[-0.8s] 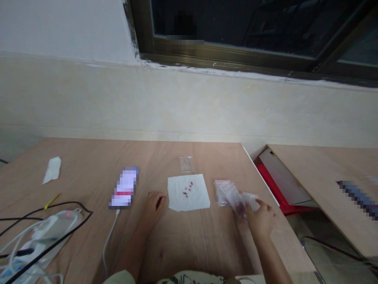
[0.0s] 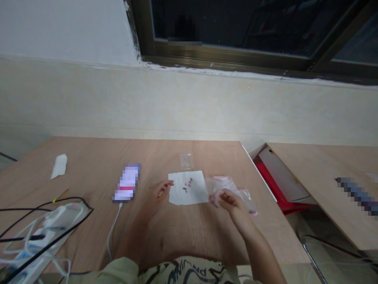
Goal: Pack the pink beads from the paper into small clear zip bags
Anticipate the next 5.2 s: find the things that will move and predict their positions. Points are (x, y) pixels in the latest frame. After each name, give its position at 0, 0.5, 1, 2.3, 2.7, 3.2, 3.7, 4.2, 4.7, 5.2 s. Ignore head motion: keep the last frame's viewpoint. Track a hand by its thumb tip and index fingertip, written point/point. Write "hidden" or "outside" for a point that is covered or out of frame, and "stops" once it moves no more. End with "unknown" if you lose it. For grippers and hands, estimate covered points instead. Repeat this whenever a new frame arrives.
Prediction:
small clear zip bag: (217, 198) (180, 202) (174, 200) (180, 196) (172, 193) (172, 191) (174, 189) (178, 191) (183, 196) (182, 196)
left hand: (170, 188)/(174, 183) (174, 206)/(177, 205) (177, 203)/(170, 205) (170, 197)/(171, 197) (167, 195)/(164, 204) (163, 195)/(163, 198) (166, 191)/(164, 194) (166, 200)/(166, 202) (176, 190)/(177, 194) (177, 191)/(177, 193)
right hand: (219, 200)/(219, 201) (187, 203)/(187, 203) (176, 197)/(179, 203) (182, 195)/(178, 194) (184, 192)/(185, 194) (183, 192)/(184, 198) (184, 192)/(185, 196) (188, 189)/(188, 192) (189, 192)/(189, 192) (186, 191)/(186, 192)

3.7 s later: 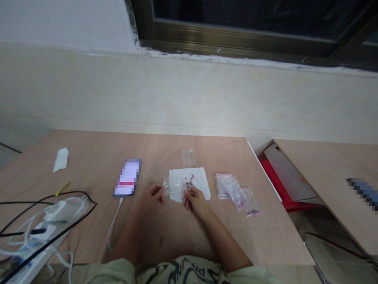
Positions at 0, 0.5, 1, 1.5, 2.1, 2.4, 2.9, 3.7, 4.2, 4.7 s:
small clear zip bag: (174, 187) (178, 189) (183, 195) (182, 194) (182, 194) (183, 194) (190, 164) (188, 157) stops
small clear zip bag: (235, 192) (235, 192) (235, 192) (235, 192) (235, 192) (235, 192) (235, 192) (233, 186) (233, 190) (189, 196)
left hand: (166, 189)/(164, 191) (166, 197)/(166, 199) (177, 188)/(178, 191) (177, 189)/(178, 191) (178, 189)/(178, 193) (176, 189)/(177, 192) (169, 193)/(171, 189) (168, 193)/(170, 189) (169, 193)/(170, 189) (180, 193)/(183, 192)
right hand: (184, 190)/(186, 194) (189, 187)/(189, 190) (190, 190)/(190, 190) (187, 189)/(187, 191) (187, 188)/(189, 191) (190, 187)/(191, 192) (193, 165)/(193, 168) (225, 188)/(229, 182) (240, 190)/(240, 184) (202, 192)/(197, 189)

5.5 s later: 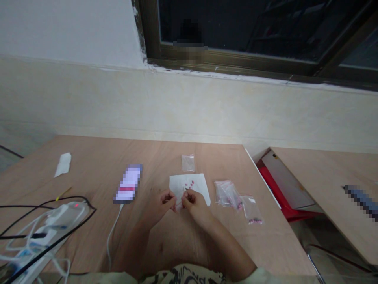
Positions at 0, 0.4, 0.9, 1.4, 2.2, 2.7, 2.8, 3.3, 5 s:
small clear zip bag: (179, 200) (180, 200) (176, 197) (173, 196) (176, 192) (177, 190) (177, 190) (179, 195) (182, 203)
left hand: (175, 198)/(174, 204) (177, 208)/(175, 212) (170, 197)/(168, 205) (165, 197)/(164, 202) (168, 192)/(164, 202) (171, 190)/(167, 198) (172, 190)/(168, 198) (169, 208)/(168, 209) (174, 188)/(176, 191)
right hand: (183, 198)/(185, 202) (182, 203)/(179, 200) (185, 191)/(186, 192) (184, 197)/(185, 202) (184, 196)/(187, 199) (185, 196)/(186, 195) (185, 196)/(185, 194) (190, 192)/(190, 194) (187, 195)/(188, 201)

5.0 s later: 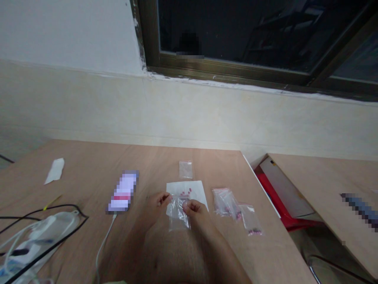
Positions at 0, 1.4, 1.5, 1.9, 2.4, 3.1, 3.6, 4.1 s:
small clear zip bag: (178, 214) (186, 169) stops
small clear zip bag: (250, 220) (249, 215) (249, 215) (263, 222) (185, 214) (180, 207) (178, 208) (176, 210)
left hand: (171, 196)/(172, 199) (165, 206)/(165, 207) (165, 206)/(166, 207) (165, 205)/(166, 205) (176, 213)/(179, 215) (180, 215)/(174, 219) (178, 215)/(176, 217) (176, 213)/(172, 217)
right hand: (184, 204)/(185, 211) (249, 225)/(248, 223) (251, 226)/(249, 223) (262, 220)/(262, 218) (194, 215)/(195, 218) (177, 211)/(182, 218) (177, 209)/(180, 216) (179, 212)/(180, 216)

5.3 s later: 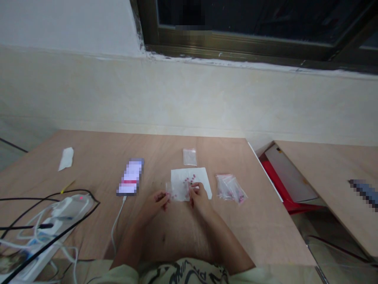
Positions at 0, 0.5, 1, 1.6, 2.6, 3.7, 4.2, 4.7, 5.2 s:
small clear zip bag: (178, 192) (175, 188) (176, 185) (181, 184) (181, 183) (167, 181) (167, 186) (184, 185) (185, 193)
left hand: (172, 195)/(170, 199) (166, 190)/(167, 193) (169, 187)/(167, 188) (174, 181)/(173, 182) (176, 181)/(176, 182) (163, 184)/(162, 185) (162, 189)/(162, 191) (181, 198)/(180, 197) (179, 188)/(179, 189)
right hand: (188, 186)/(191, 187) (185, 190)/(187, 193) (187, 189)/(189, 194) (189, 188)/(189, 193) (190, 188)/(190, 192) (208, 183)/(205, 177) (196, 180)/(193, 180) (194, 174)/(194, 181) (191, 188)/(191, 191)

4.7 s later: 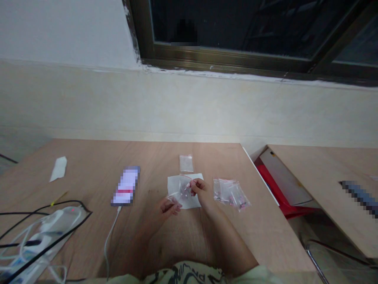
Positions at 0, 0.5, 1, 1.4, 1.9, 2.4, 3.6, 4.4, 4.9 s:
small clear zip bag: (180, 192) (181, 200) (179, 198) (181, 202) (181, 202) (182, 201) (186, 163) stops
small clear zip bag: (239, 196) (239, 196) (239, 196) (239, 196) (239, 196) (239, 196) (239, 196) (254, 196) (184, 197)
left hand: (177, 205)/(177, 205) (175, 195)/(176, 197) (173, 192)/(174, 195) (179, 197)/(179, 201) (175, 196)/(175, 200) (175, 196)/(176, 200) (167, 197)/(169, 200) unknown
right hand: (190, 181)/(190, 187) (188, 195)/(187, 198) (184, 193)/(185, 195) (183, 197)/(183, 198) (184, 195)/(186, 199) (187, 195)/(187, 199) (210, 170)/(211, 168) (260, 198)/(254, 195) (188, 194)/(184, 195)

